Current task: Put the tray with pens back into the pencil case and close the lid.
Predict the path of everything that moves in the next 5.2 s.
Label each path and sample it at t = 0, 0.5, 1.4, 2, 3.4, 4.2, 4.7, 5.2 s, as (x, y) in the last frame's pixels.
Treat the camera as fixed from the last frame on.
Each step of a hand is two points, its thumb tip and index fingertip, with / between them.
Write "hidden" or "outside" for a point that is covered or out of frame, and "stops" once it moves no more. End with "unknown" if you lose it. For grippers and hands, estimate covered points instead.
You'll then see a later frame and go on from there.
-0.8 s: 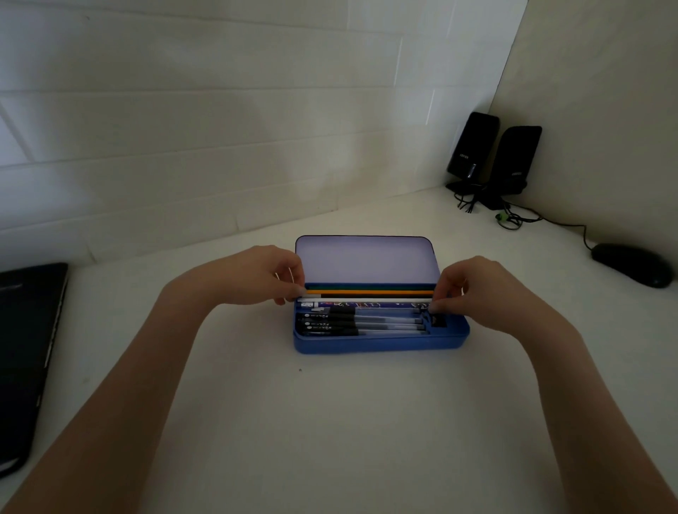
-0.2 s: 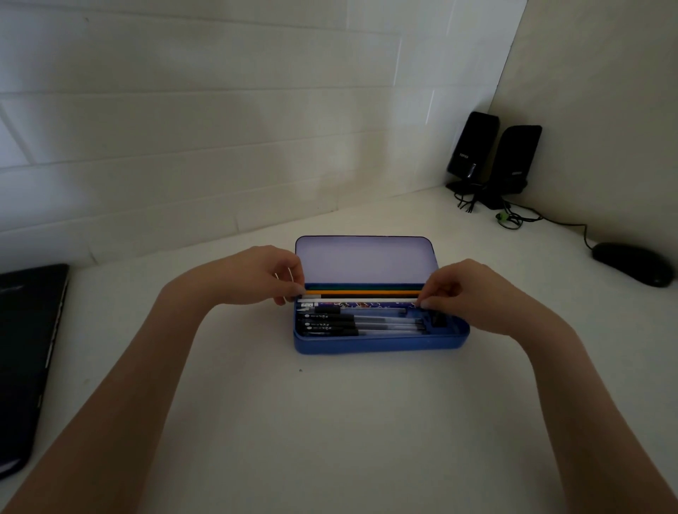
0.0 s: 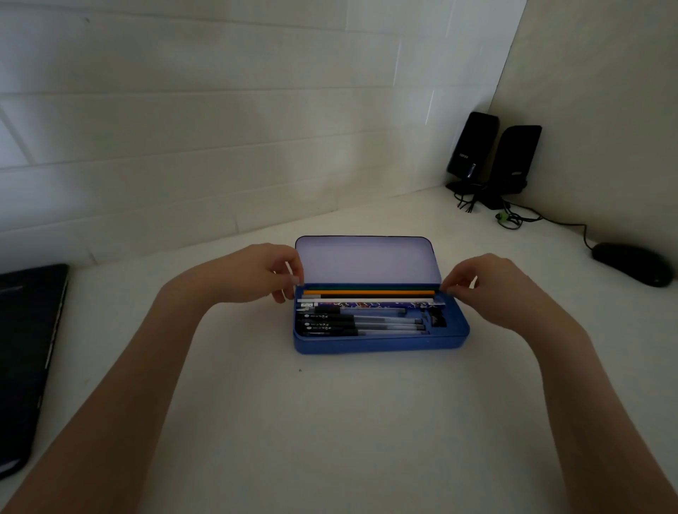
blue tin pencil case with printed lid: (379, 316) (379, 316) (379, 315) (379, 311) (379, 316) (375, 327) (278, 297) (157, 265)
left hand: (298, 277)/(300, 283) (290, 273)/(286, 275) (301, 275)/(296, 278) (304, 299)/(310, 259) (342, 266)/(349, 264) (374, 321)/(351, 295) (269, 311)/(262, 266) (166, 270)/(130, 241)
right hand: (447, 285)/(438, 288) (451, 292)/(436, 298) (431, 274)/(441, 251) (430, 259)/(439, 234) (428, 239)/(416, 259) (398, 304)/(389, 277) (280, 312)/(275, 268) (183, 273)/(155, 237)

